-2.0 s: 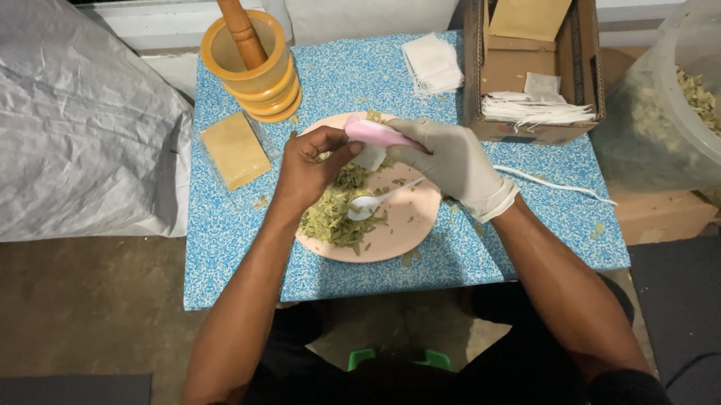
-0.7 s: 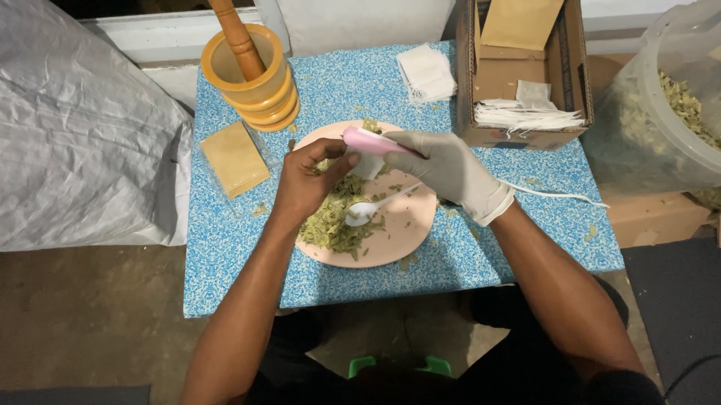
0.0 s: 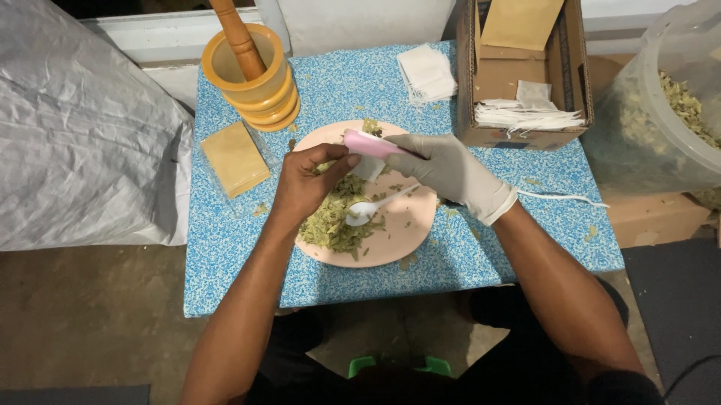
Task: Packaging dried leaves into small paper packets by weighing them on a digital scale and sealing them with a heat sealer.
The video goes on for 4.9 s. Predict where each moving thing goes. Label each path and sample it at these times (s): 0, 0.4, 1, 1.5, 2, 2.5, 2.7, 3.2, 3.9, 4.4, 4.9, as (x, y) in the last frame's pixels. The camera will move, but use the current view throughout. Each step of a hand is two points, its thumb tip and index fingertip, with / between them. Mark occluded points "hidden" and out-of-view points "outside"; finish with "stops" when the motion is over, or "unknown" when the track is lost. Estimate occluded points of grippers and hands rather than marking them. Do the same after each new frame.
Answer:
pink heat sealer: (389, 150) (389, 149) (387, 152) (389, 154) (403, 157) (490, 151) (506, 158) (531, 173) (527, 182) (528, 192) (528, 192)
small white paper packet: (367, 168) (368, 167) (368, 169) (368, 170) (364, 160) (357, 151) (357, 149) (356, 148) (356, 148) (362, 153) (377, 173)
left hand: (356, 159)/(356, 155) (356, 160)/(358, 152) (356, 164)/(356, 156) (357, 165)/(358, 159) (352, 161)/(354, 154) (340, 153)/(344, 148) (338, 153)/(341, 146) (339, 155)/(340, 144) (340, 155)/(340, 144) (347, 161)/(348, 153) (362, 181)/(367, 170)
right hand: (380, 158)/(383, 138) (383, 159)/(385, 141) (388, 157)/(387, 141) (391, 162)/(388, 143) (403, 170)/(404, 146) (466, 158)/(475, 131) (486, 168)/(497, 145) (519, 184)/(526, 161) (514, 193)/(538, 176) (521, 169)/(535, 192) (372, 187)/(358, 153)

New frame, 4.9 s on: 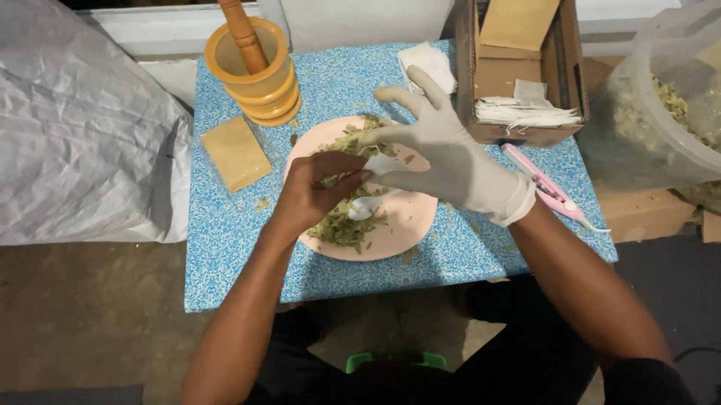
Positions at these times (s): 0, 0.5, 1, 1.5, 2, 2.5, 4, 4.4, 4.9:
small white paper packet: (383, 166) (373, 160) (427, 123) (512, 62) hidden hidden hidden hidden hidden
white plastic spoon: (374, 201) (374, 201) (374, 201) (374, 201) (374, 201) (374, 201) (383, 240) (379, 211) (388, 188)
pile of dried leaves: (339, 214) (339, 214) (339, 214) (339, 214) (339, 214) (339, 214) (339, 214) (318, 197) (320, 197)
left hand: (368, 175)/(373, 164) (363, 169)/(369, 153) (360, 164)/(364, 151) (358, 165)/(362, 154) (342, 159)/(347, 149) (327, 151)/(334, 144) (314, 149)/(325, 137) stops
right hand: (377, 181)/(365, 146) (373, 167)/(379, 156) (447, 111)/(445, 109) (526, 51)/(522, 46) (488, 88)/(508, 108) (480, 72)/(477, 59) (407, 230)/(412, 232) (395, 209)/(400, 203) (416, 185)/(417, 178)

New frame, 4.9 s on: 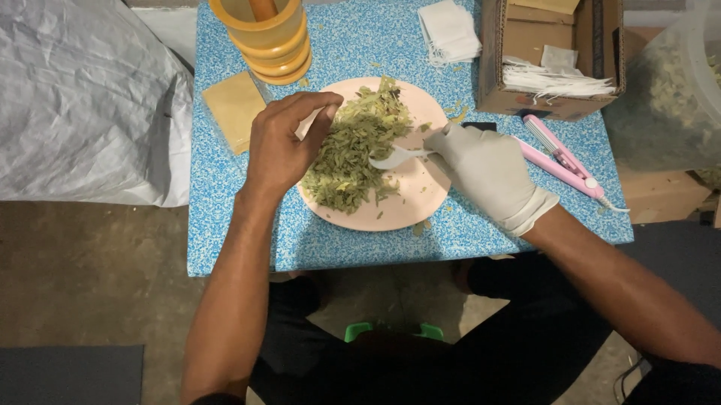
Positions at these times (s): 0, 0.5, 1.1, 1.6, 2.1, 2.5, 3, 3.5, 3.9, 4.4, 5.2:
white plastic spoon: (403, 155) (409, 149) (411, 172) (408, 143) (421, 148) (410, 158) (422, 144) (426, 144) (418, 153) (417, 153) (438, 168)
right hand: (433, 153)/(435, 146) (441, 141)/(447, 143) (440, 170)/(434, 161) (433, 144)/(436, 135) (453, 143)/(451, 141) (437, 154)/(439, 150) (452, 137)/(458, 146) (465, 132)/(469, 141) (449, 143)/(451, 151) (451, 146)/(450, 151) (470, 161)/(473, 168)

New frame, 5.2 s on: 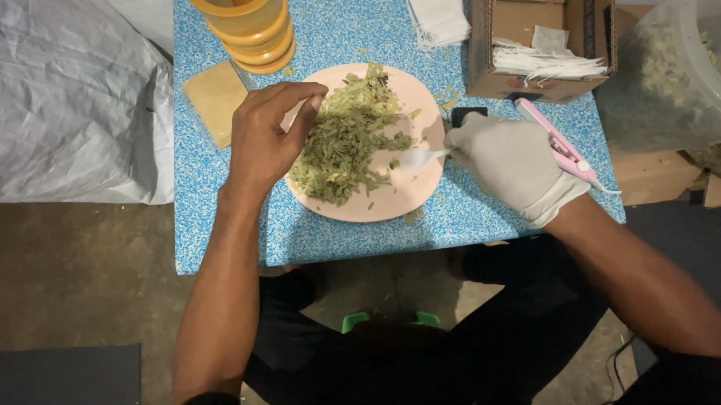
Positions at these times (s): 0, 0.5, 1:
white plastic spoon: (428, 155) (418, 137) (419, 135)
right hand: (461, 148)/(464, 154) (450, 127)/(462, 142) (469, 130)/(468, 145)

